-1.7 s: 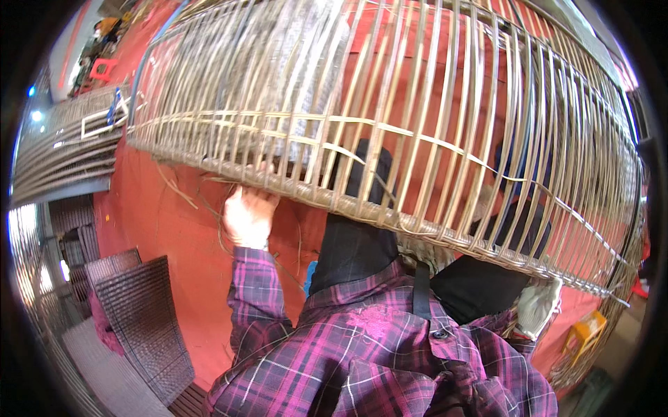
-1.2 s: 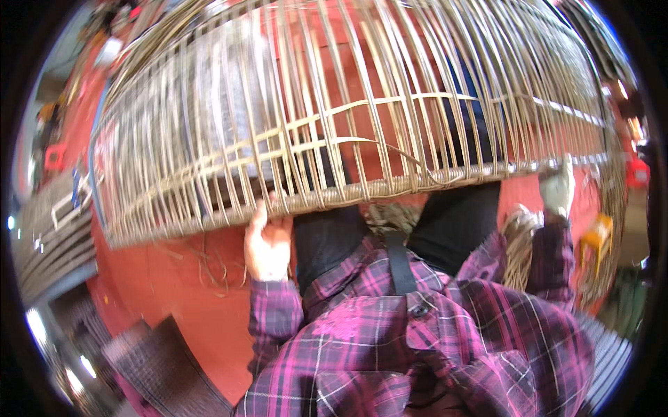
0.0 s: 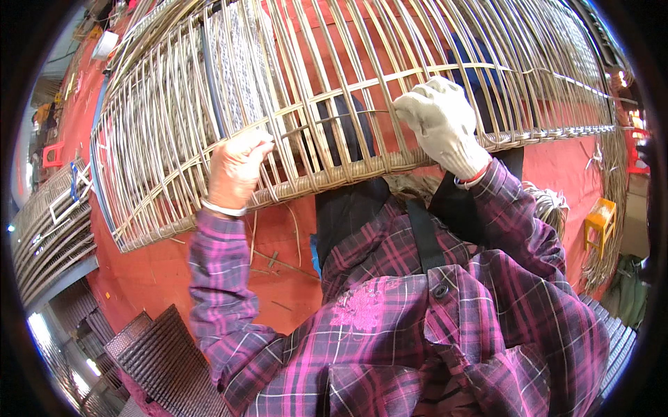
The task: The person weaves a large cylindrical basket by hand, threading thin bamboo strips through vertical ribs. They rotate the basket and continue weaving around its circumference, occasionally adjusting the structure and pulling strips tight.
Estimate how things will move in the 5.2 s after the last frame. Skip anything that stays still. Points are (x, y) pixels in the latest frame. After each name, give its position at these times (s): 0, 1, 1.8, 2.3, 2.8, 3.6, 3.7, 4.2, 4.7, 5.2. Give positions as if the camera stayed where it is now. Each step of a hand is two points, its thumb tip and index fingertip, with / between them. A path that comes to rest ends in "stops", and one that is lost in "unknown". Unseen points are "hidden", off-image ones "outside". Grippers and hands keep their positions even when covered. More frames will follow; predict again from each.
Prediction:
large ribbed wicker basket frame: (339, 78) (382, 60) (383, 57) (419, 52) (400, 49) (308, 74) (297, 74) (255, 97) (247, 99) (255, 94)
thin bamboo weaving strip: (313, 124) (322, 169) (370, 144) (388, 142) (375, 146) (240, 135) (240, 135) (233, 129) stops
left hand: (267, 145)/(269, 146) (265, 186)/(253, 194) (396, 157)/(408, 142) (435, 153)/(451, 129) (447, 148)/(463, 136) (228, 189)/(218, 172) (215, 183)/(207, 167) (198, 149)/(198, 141) (199, 141)/(199, 136) (196, 155)/(194, 149)
right hand: (403, 111)/(402, 106) (423, 167)/(410, 141) (462, 143)/(463, 131) (504, 135)/(505, 111) (502, 136)/(499, 121) (315, 176)/(292, 154) (292, 179)/(269, 153) (280, 170)/(268, 160) (277, 161)/(256, 154) (275, 157)/(253, 147)

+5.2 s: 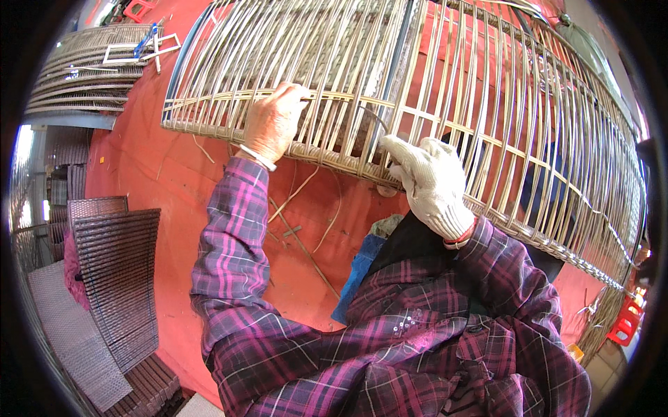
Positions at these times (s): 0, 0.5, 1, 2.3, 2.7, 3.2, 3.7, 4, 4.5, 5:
large ribbed wicker basket frame: (423, 99) (424, 102) (418, 106) (477, 128) (490, 135) (527, 149) (534, 150) (557, 170) (528, 173) (558, 201)
thin bamboo weaving strip: (353, 104) (339, 135) (331, 159) (385, 171) (392, 176) (419, 184) hidden hidden hidden hidden
left hand: (301, 102)/(304, 95) (290, 119)/(279, 124) (280, 156)/(258, 160) (349, 177)/(359, 154) (459, 215)/(474, 194) (455, 212)/(462, 200) (441, 200)/(468, 189) (409, 186)/(435, 181) (319, 133)/(341, 121) (462, 162)/(487, 152)
right hand: (394, 166)/(385, 142) (385, 182)/(385, 139) (391, 184)/(387, 171) (430, 208)/(429, 192) (492, 223)/(496, 214) (494, 227)/(494, 216) (526, 239)/(534, 234) (506, 229)/(509, 229) (434, 201)/(438, 195) (549, 278)/(564, 262)

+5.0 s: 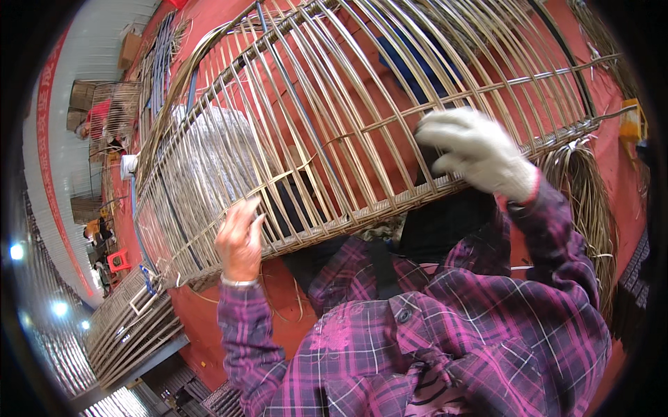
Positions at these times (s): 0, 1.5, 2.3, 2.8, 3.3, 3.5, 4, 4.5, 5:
large ribbed wicker basket frame: (318, 136) (376, 44) (356, 49) (336, 65) (334, 73) (331, 72) (325, 75) stops
thin bamboo weaving strip: (324, 148) (330, 50) (294, 39) (328, 26) (327, 16) (327, 16) (322, 14) stops
left hand: (256, 223)/(252, 203) (206, 137)/(204, 148) (197, 121)/(195, 126) (301, 42)/(303, 17) (321, 32)/(321, 10) (318, 36)/(321, 9) (309, 23)/(321, 4) (305, 19)/(319, 3) (296, 22)/(315, 6)
right hand: (444, 162)/(428, 133) outside outside outside outside outside outside outside outside

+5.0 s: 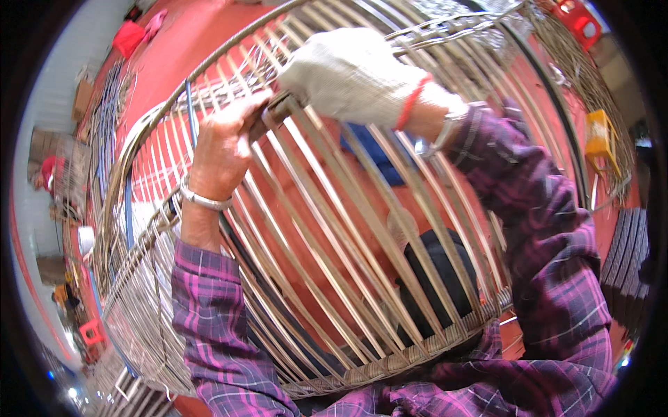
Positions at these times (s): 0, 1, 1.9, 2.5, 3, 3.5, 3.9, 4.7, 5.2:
large ribbed wicker basket frame: (287, 203) (316, 189) (342, 178) (341, 174) (346, 171) (356, 166) (372, 164) (272, 220) (266, 225)
thin bamboo weaving strip: (271, 104) (351, 43) (420, 23) (418, 19) (449, 12) (445, 11) (451, 17) (223, 148) (226, 136)
left hand: (241, 123)/(266, 96) (334, 51)/(339, 45) (396, 30)/(399, 24) (394, 26)/(391, 22) (434, 15)/(426, 11) (434, 12)/(425, 13) (444, 18)/(437, 18) (204, 173)/(197, 150) (206, 161)/(217, 135)
right hand: (303, 85)/(305, 85) (400, 29)/(396, 32) (459, 21)/(448, 17) outside/(456, 1) (480, 2)/outside outside outside (252, 119)/(242, 110) (245, 118)/(246, 120)

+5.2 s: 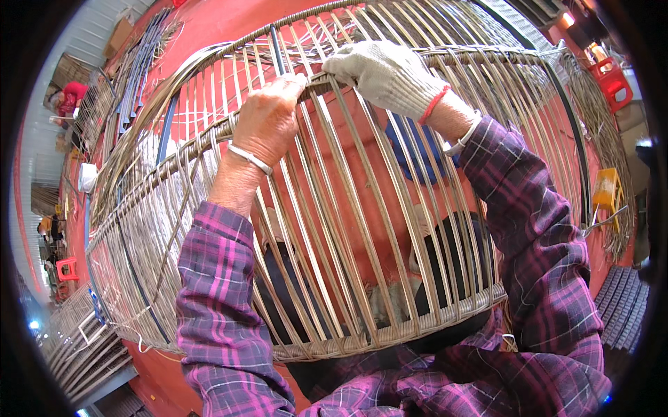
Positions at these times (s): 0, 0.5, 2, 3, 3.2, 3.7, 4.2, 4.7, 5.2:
large ribbed wicker basket frame: (324, 177) (316, 181) (320, 180) (330, 179) (328, 170) (315, 184) (290, 197) (286, 199) (271, 212)
thin bamboo weaving strip: (313, 80) (286, 98) (246, 109) (360, 62) (362, 60) (256, 109) (214, 144) (213, 126) (212, 128)
left hand: (283, 98)/(301, 78) (245, 122)/(248, 101) (242, 112)/(240, 105) (342, 70)/(344, 64) (347, 69)/(346, 62) (225, 148)/(219, 128) (202, 169)/(200, 155) (192, 124)/(197, 115) (194, 146)/(194, 133)
right hand: (341, 71)/(338, 74) (326, 75)/(318, 68) (259, 107)/(266, 108) (398, 50)/(395, 55) (391, 54)/(384, 51) (296, 132)/(298, 66) (236, 158)/(227, 109) (225, 127)/(225, 118) (227, 122)/(231, 111)

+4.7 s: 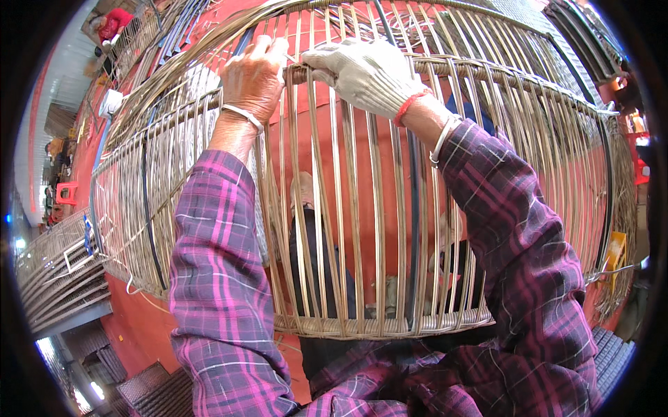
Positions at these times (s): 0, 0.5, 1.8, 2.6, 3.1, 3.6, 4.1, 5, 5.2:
large ribbed wicker basket frame: (350, 162) (328, 171) (262, 192) (278, 182) (301, 155) (280, 162) (258, 176) stops
thin bamboo weaving strip: (295, 66) (291, 68) (274, 180) (255, 171) (284, 89) (275, 98) (242, 110) (221, 113) (223, 113)
left hand: (271, 57)/(279, 50) (266, 80)/(269, 68) (305, 341)/(305, 305) (176, 224)/(176, 227) (149, 154)/(141, 166) (152, 147)/(145, 156) (147, 149)/(138, 159) (205, 128)/(208, 108) (201, 128)/(205, 112)
right hand: (312, 70)/(311, 63) (313, 66)/(316, 58) (353, 44)/(352, 30) (398, 59)/(390, 32) (429, 66)/(405, 40) (410, 61)/(396, 39) (296, 75)/(275, 65) (243, 95)/(247, 91) (245, 96)/(252, 94)

